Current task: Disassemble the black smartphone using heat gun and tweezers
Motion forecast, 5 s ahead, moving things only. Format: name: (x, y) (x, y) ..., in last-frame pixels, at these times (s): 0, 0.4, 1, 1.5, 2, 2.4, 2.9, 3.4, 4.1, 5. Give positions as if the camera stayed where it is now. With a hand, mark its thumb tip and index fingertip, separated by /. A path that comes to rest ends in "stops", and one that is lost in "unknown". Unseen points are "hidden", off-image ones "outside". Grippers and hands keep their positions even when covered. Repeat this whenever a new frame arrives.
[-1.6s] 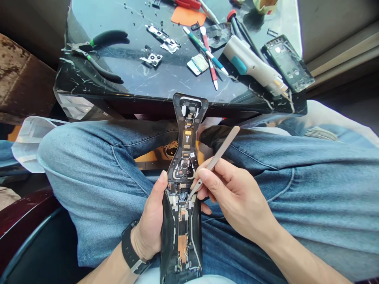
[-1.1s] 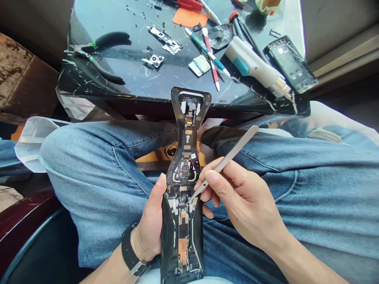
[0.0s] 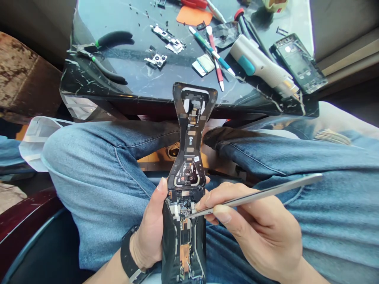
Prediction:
opened black smartphone with attached back cover: (186, 196) (186, 196) (189, 199) (192, 200) (202, 202) (208, 207) (208, 204) (201, 199) (205, 199) (201, 197)
metal tweezers: (252, 197) (262, 197) (269, 194) (258, 185) (290, 211) (296, 225) (298, 244) (299, 231) (300, 216) (250, 182)
left hand: (168, 175)/(202, 178) (169, 177)/(200, 179) (168, 185)/(202, 187) (168, 190)/(203, 187) (172, 204)/(220, 189) (173, 223)/(214, 199) (175, 210)/(215, 194) (171, 200)/(211, 188) (174, 203)/(216, 187) (182, 185)/(219, 187)
right hand: (214, 206)/(202, 208) (219, 204)/(208, 200) (227, 204)/(212, 207) (232, 197)/(220, 205) (256, 221)/(237, 219) (262, 229)/(243, 224) (259, 249)/(236, 241) unknown

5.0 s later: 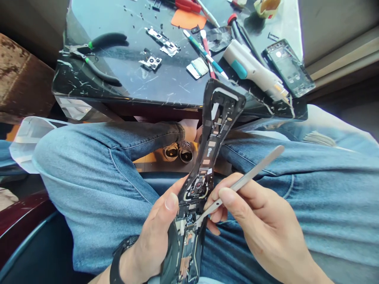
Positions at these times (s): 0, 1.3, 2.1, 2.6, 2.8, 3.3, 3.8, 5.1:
opened black smartphone with attached back cover: (193, 199) (177, 188) (159, 174) (158, 172) (158, 171) (160, 170) (155, 168) (151, 166)
metal tweezers: (239, 184) (231, 188) (213, 242) (199, 283) outside outside (270, 283) (218, 229)
left hand: (174, 187)/(211, 189) (163, 169)/(192, 172) (137, 158)/(174, 156) (137, 156)/(172, 155) (137, 156)/(172, 155) (139, 154)/(174, 153) (133, 152)/(170, 149) (126, 151)/(164, 147)
right hand: (221, 191)/(213, 210) (214, 185)/(207, 195) unknown

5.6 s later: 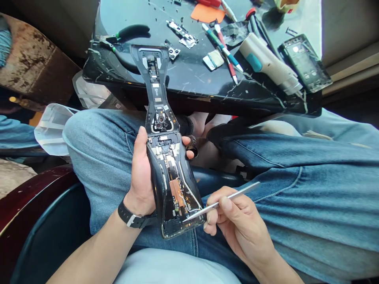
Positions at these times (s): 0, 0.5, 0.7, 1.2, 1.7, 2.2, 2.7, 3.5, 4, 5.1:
opened black smartphone with attached back cover: (165, 145) (171, 145) (165, 141) (163, 140) (162, 140) (163, 139) (167, 136) (179, 113) (177, 61) outside
metal tweezers: (223, 202) (216, 198) (223, 192) (250, 184) (257, 177) (275, 171) (323, 151) hidden hidden outside
left hand: (145, 130)/(181, 128) (148, 131)/(192, 141) (143, 128)/(181, 131) (142, 127)/(177, 125) (142, 126)/(177, 125) (142, 125)/(177, 124) (144, 119)/(182, 114) (155, 90)/(199, 81) (150, 29)/(200, 15) outside
right hand: (221, 197)/(210, 204) (220, 189)/(207, 196) (228, 182)/(215, 187) (245, 180)/(230, 178) (250, 172)/(233, 171) (259, 164)/(242, 164) (269, 141)/(258, 140) (272, 85)/(255, 84) outside outside

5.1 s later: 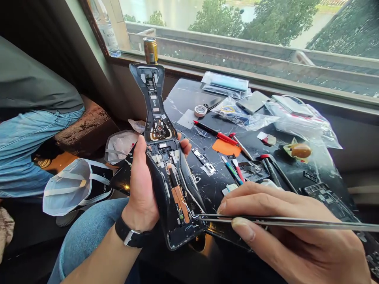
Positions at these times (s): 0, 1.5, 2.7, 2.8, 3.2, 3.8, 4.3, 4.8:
opened black smartphone with attached back cover: (165, 155) (163, 155) (164, 155) (164, 156) (163, 155) (141, 150) (125, 145) (127, 147)
metal tweezers: (284, 222) (280, 218) (206, 227) (201, 228) (242, 253) (228, 217) (224, 203) (224, 203)
left hand: (144, 136)/(176, 133) (141, 138)/(171, 135) (140, 138)/(173, 138) (140, 138)/(173, 138) (139, 138)/(171, 138) (118, 133)/(150, 128) (104, 134)/(133, 122) (103, 133)/(138, 125)

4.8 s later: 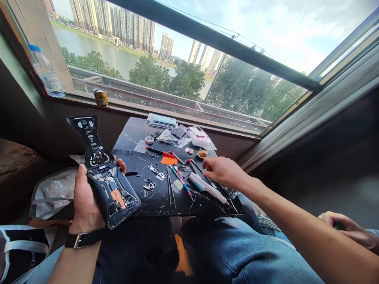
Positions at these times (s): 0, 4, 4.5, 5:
opened black smartphone with attached back cover: (104, 172) hidden hidden (113, 165)
white heat gun with teal button: (206, 187) (146, 147) (136, 145) (141, 144)
right hand: (202, 175)/(202, 168) (149, 139)/(136, 170) (168, 142)/(147, 162) (171, 136)/(153, 158)

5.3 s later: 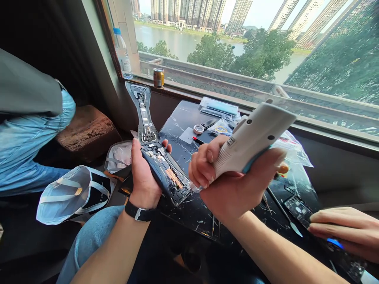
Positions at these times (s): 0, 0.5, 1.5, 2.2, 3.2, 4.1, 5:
right hand: (298, 135)/(216, 163) (305, 134)/(212, 164) (293, 131)/(212, 161) (309, 138)/(214, 163) (300, 138)/(216, 160) (282, 136)/(214, 161) (311, 141)/(223, 157)

